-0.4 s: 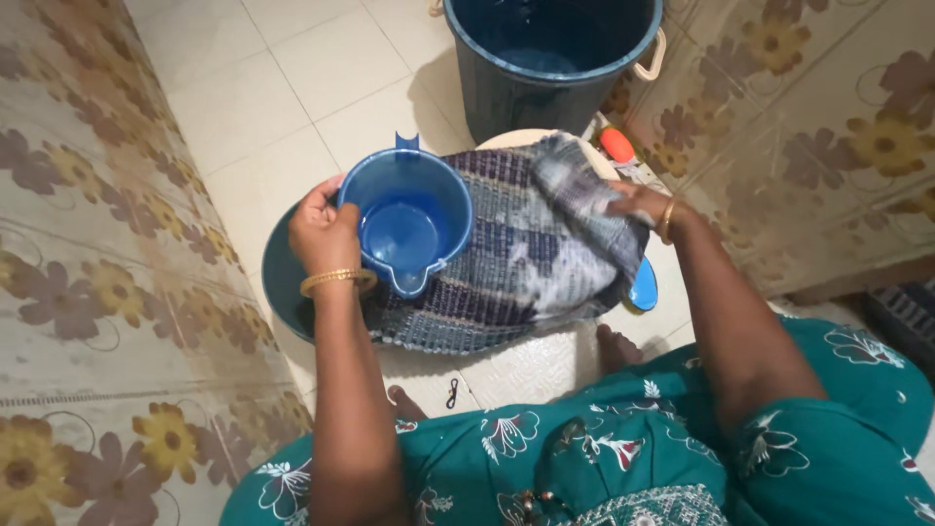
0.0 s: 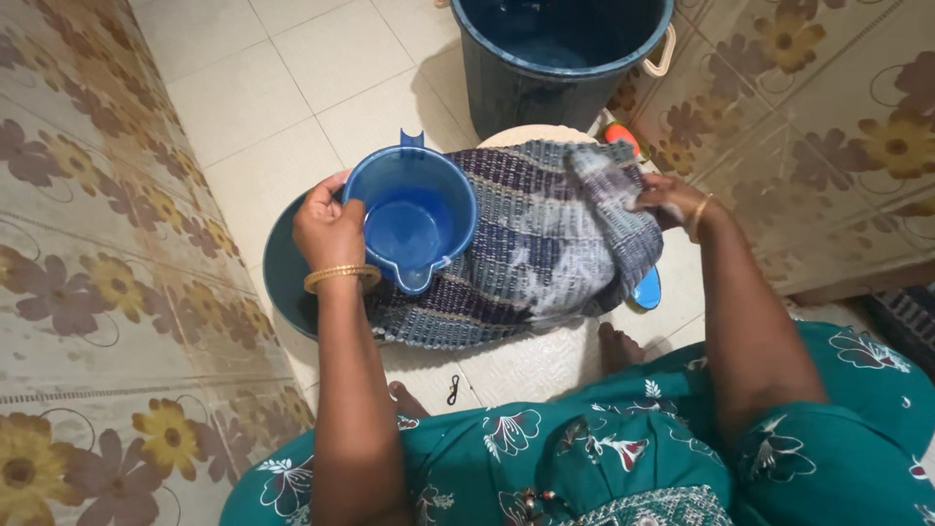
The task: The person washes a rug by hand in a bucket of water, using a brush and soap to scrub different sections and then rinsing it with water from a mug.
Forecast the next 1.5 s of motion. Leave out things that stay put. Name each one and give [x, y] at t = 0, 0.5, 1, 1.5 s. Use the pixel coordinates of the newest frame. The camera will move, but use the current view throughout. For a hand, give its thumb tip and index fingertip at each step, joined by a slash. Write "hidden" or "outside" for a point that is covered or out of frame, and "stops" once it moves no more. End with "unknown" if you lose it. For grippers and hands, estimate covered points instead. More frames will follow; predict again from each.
right hand: [633, 206]/[624, 187] [622, 193]/[639, 170] [641, 256]/[647, 245] [614, 294]/[647, 255]

